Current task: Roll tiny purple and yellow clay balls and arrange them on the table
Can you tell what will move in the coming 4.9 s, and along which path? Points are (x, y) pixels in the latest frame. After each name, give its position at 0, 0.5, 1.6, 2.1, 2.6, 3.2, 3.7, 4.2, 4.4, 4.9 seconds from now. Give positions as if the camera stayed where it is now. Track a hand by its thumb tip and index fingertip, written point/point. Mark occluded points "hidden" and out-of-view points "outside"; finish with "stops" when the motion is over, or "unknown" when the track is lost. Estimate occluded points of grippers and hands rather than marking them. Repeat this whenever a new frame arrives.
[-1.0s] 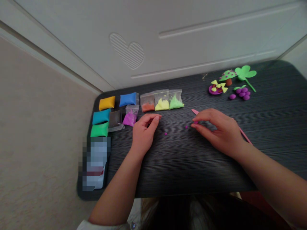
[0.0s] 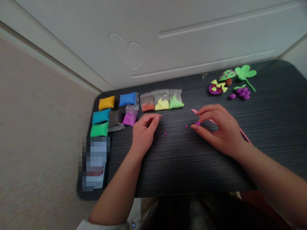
tiny purple clay ball: (198, 123) (196, 123) (197, 124) (194, 126) (196, 125) (194, 123) (197, 127) (194, 125) (192, 126) (175, 133)
left hand: (159, 118)/(161, 117) (159, 118)/(161, 117) (159, 118)/(161, 117) (159, 118)/(161, 117) (160, 118)/(162, 117) (159, 118)/(162, 117) (159, 118)/(162, 117) (160, 118)/(162, 117) (162, 121)/(163, 119) (167, 137)/(169, 131)
right hand: (196, 127)/(199, 124) (199, 128)/(200, 129) (197, 129)/(197, 124) (194, 130)/(194, 127) (195, 131)/(197, 130) (195, 129)/(190, 123) (196, 132)/(198, 128) (196, 131)/(193, 126) (194, 131)/(190, 125) (178, 134)/(176, 132)

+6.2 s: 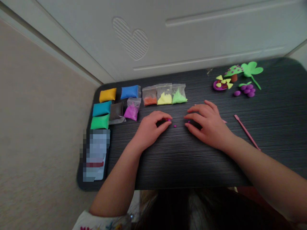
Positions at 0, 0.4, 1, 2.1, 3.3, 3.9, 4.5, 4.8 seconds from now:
tiny purple clay ball: (189, 122) (189, 122) hidden hidden hidden (189, 122) (193, 121) (195, 120)
left hand: (171, 123)/(172, 120) (171, 121)/(170, 121) (171, 123)/(172, 120) (171, 120)/(165, 123) (170, 121)/(170, 120) (172, 124)/(174, 119) stops

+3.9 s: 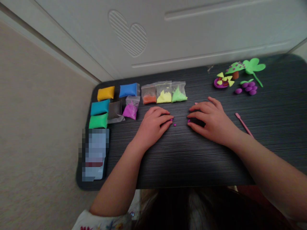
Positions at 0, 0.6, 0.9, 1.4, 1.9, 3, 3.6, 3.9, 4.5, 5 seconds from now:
tiny purple clay ball: (189, 121) (193, 119) (195, 119) (199, 118) hidden hidden (191, 116) (194, 121) stops
right hand: (191, 124)/(189, 118) (190, 122)/(189, 120) (192, 120)/(190, 117) (192, 120)/(191, 119) (192, 122)/(187, 120) (191, 125)/(191, 124) (196, 119)/(188, 115) (192, 125)/(195, 122) (191, 125)/(195, 123) (194, 122)/(188, 116)

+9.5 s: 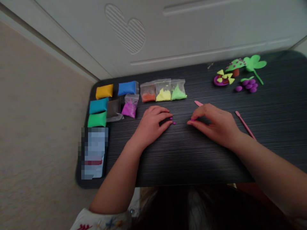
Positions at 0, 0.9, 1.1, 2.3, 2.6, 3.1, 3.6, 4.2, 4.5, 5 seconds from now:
tiny purple clay ball: (193, 119) (191, 117) hidden hidden hidden hidden (192, 121) (184, 126) (183, 127) (180, 128)
left hand: (172, 122)/(173, 117) (172, 122)/(173, 117) (172, 122)/(174, 116) (172, 122)/(173, 116) (172, 122)/(173, 116) (172, 123)/(173, 116) (172, 122)/(173, 116) (159, 97)/(188, 94) (160, 98)/(194, 83) (155, 101)/(188, 83)
right hand: (191, 124)/(194, 121) (193, 122)/(189, 119) (194, 121)/(189, 118) (194, 121)/(188, 117) (194, 122)/(195, 121) (195, 122)/(191, 119) (195, 123)/(195, 120) (188, 130)/(183, 127) (196, 144)/(183, 131) (190, 157)/(180, 138)

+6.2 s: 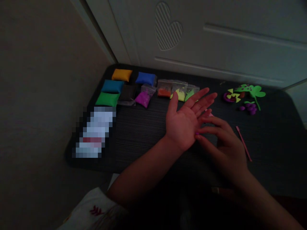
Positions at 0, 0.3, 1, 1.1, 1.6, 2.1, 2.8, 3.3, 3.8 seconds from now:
tiny purple clay ball: (197, 134) (196, 121) (186, 120) (186, 120) (186, 120) hidden hidden hidden hidden
small purple clay piece: hidden hidden hidden hidden (203, 121) (202, 114) (204, 121) (204, 119) hidden
left hand: (177, 94)/(209, 87) (146, 81)/(173, 73) (147, 86)/(166, 82) (147, 87)/(166, 82) (149, 88)/(167, 84) (181, 98)/(199, 98) (180, 99)/(198, 98) (179, 99)/(197, 98) (169, 92)/(191, 89)
right hand: (199, 139)/(198, 133) (199, 126)/(196, 120) (195, 123)/(192, 115) (205, 122)/(201, 114) (207, 125)/(204, 121) (205, 121)/(199, 113) (204, 127)/(203, 122) (204, 125)/(200, 117) (189, 138)/(184, 124)

